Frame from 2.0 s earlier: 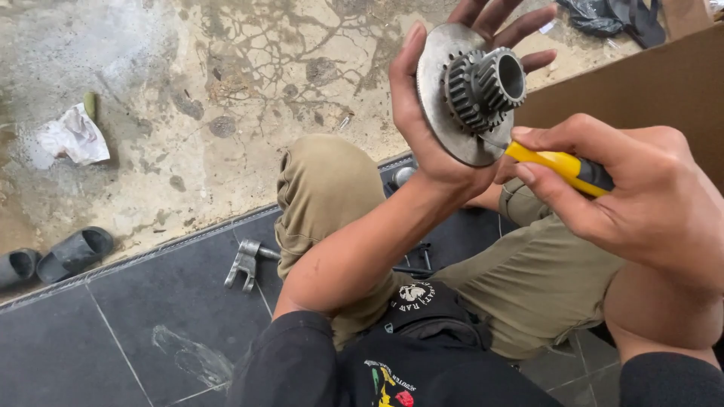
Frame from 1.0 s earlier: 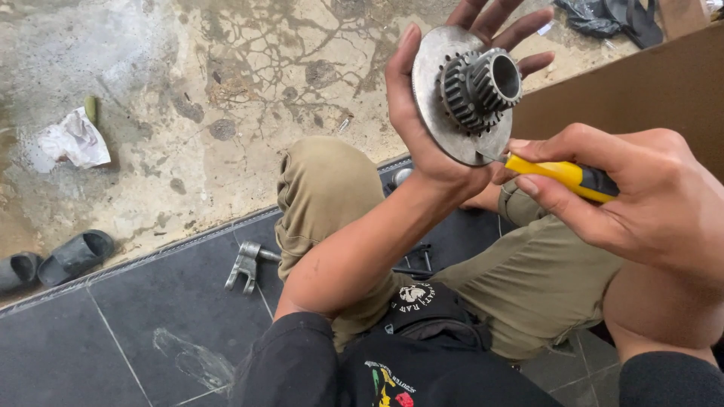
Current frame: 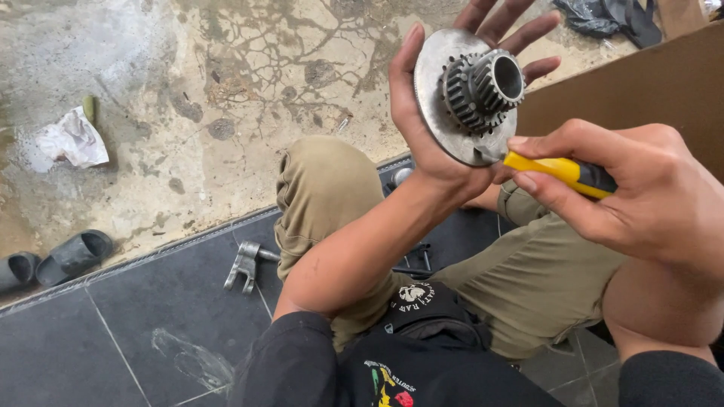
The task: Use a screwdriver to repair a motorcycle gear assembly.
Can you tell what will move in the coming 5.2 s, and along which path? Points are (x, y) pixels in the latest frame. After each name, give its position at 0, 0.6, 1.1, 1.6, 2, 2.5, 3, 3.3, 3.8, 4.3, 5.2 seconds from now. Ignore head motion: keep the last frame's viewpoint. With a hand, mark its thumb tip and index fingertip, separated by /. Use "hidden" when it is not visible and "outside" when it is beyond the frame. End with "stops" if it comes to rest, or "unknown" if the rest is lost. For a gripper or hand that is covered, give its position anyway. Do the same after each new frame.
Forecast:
left hand: (416, 27)/outside (425, 28)/outside (428, 26)/outside (425, 22)/outside (427, 25)/outside (428, 27)/outside (429, 24)/outside (432, 27)/outside (429, 23)/outside (432, 22)/outside (425, 18)/outside

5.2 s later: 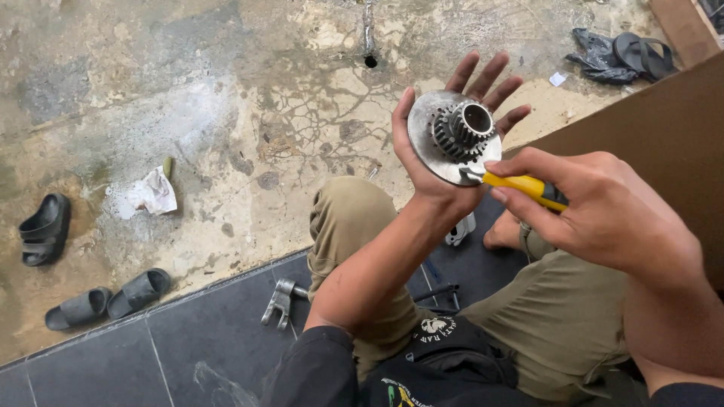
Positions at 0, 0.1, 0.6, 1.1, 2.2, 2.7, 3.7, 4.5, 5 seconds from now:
steel gear assembly with round plate: (455, 137) (455, 136) (455, 136) (458, 137) (455, 137) (455, 136) (455, 136) (447, 137) (422, 142)
left hand: (413, 87)/(478, 56) (413, 87)/(477, 56) (414, 88)/(481, 55) (417, 86)/(487, 52) (412, 88)/(484, 53) (412, 89)/(480, 51) (411, 86)/(477, 55) (399, 87)/(471, 52) (360, 107)/(422, 55)
right hand: (499, 200)/(493, 177) (499, 200)/(495, 176) (499, 199)/(497, 173) (502, 195)/(500, 171) (499, 196)/(494, 171) (500, 195)/(495, 172) (513, 208)/(500, 184) (514, 202)/(498, 175) (494, 190)/(492, 167)

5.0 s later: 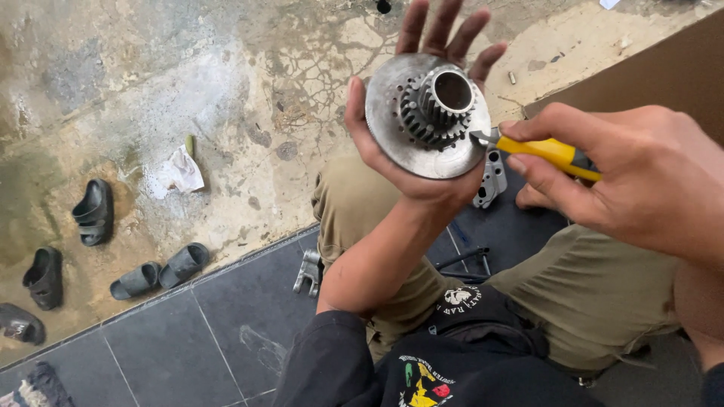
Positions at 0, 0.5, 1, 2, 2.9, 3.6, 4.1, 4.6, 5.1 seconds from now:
steel gear assembly with round plate: (429, 115) (414, 125) (417, 126) (438, 109) (484, 111) (438, 101) (433, 101) (437, 107) (430, 113)
yellow and black utility knife: (541, 150) (524, 183) (520, 184) (589, 102) (554, 81) (558, 121) (528, 164) (530, 159) (516, 176)
left hand: (354, 79)/(422, 5) (338, 108)/(387, 25) (342, 114)/(390, 28) (362, 65)/(440, 2) (420, 49)/(506, 6) (363, 50)/outside (360, 53)/outside (353, 81)/outside (347, 95)/(405, 1)
right hand: (519, 164)/(516, 136) (504, 192)/(501, 162) (504, 194)/(494, 161) (536, 123)/(565, 44) (479, 117)/(531, 21) (531, 123)/(526, 86) (513, 176)/(500, 142) (516, 169)/(499, 135) (503, 190)/(491, 149)

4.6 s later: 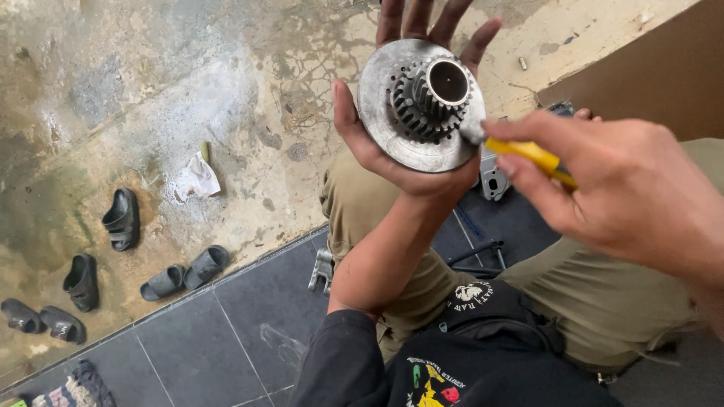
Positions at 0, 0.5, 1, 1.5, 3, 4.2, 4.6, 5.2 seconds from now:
steel gear assembly with round plate: (422, 105) (415, 111) (414, 115) (412, 117) (498, 102) (436, 98) (434, 97) (427, 97)
yellow and black utility knife: (523, 153) (508, 170) (518, 150) (515, 174) (585, 82) (539, 123) (534, 121) (526, 119)
left hand: (337, 84)/outside (331, 99)/(380, 1) (332, 113)/(373, 13) (329, 115)/(372, 15) (447, 44)/(531, 50) (366, 48)/outside (363, 50)/outside (358, 50)/outside
right hand: (508, 163)/(490, 129) (495, 185)/(481, 144) (504, 161)/(490, 126) (499, 190)/(484, 154) (498, 121)/(570, 23) (516, 138)/(512, 102) (509, 136)/(505, 105) (500, 139)/(499, 96)

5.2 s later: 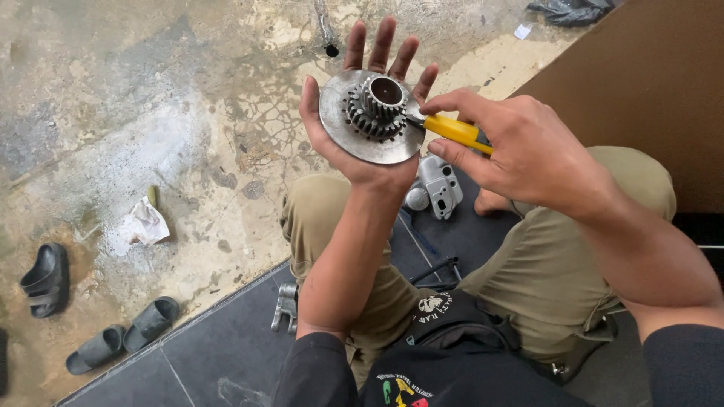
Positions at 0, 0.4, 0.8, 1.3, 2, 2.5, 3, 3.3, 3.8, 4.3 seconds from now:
yellow and black utility knife: (452, 130) (454, 129) (456, 129) (457, 129) (458, 138) (458, 142) stops
right hand: (435, 148)/(429, 113) (433, 149)/(430, 113) (437, 150)/(434, 112) (439, 151)/(435, 112) (443, 159)/(434, 125) (444, 162)/(433, 125) (439, 165)/(430, 124) (437, 169)/(425, 138) (440, 165)/(427, 127) (438, 166)/(427, 131)

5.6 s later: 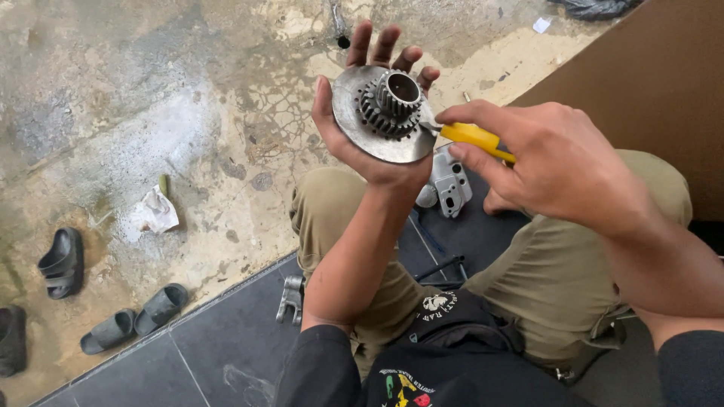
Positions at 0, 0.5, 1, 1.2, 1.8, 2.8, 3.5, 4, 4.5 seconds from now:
yellow and black utility knife: (471, 136) (468, 148) (466, 154) (466, 145) (465, 158) (466, 156) stops
left hand: (323, 80)/(368, 27) (322, 80)/(369, 29) (321, 82)/(368, 29) (321, 81)/(367, 30) (318, 82)/(362, 28) (319, 84)/(362, 31) (330, 85)/(374, 38) (331, 82)/(378, 37) (333, 82)/(380, 39)
right hand: (452, 154)/(443, 123) (450, 167)/(436, 137) (447, 176)/(431, 149) (445, 167)/(433, 138) (446, 179)/(431, 143) (450, 173)/(433, 143) (442, 172)/(428, 141) (444, 168)/(431, 136) (443, 169)/(448, 137)

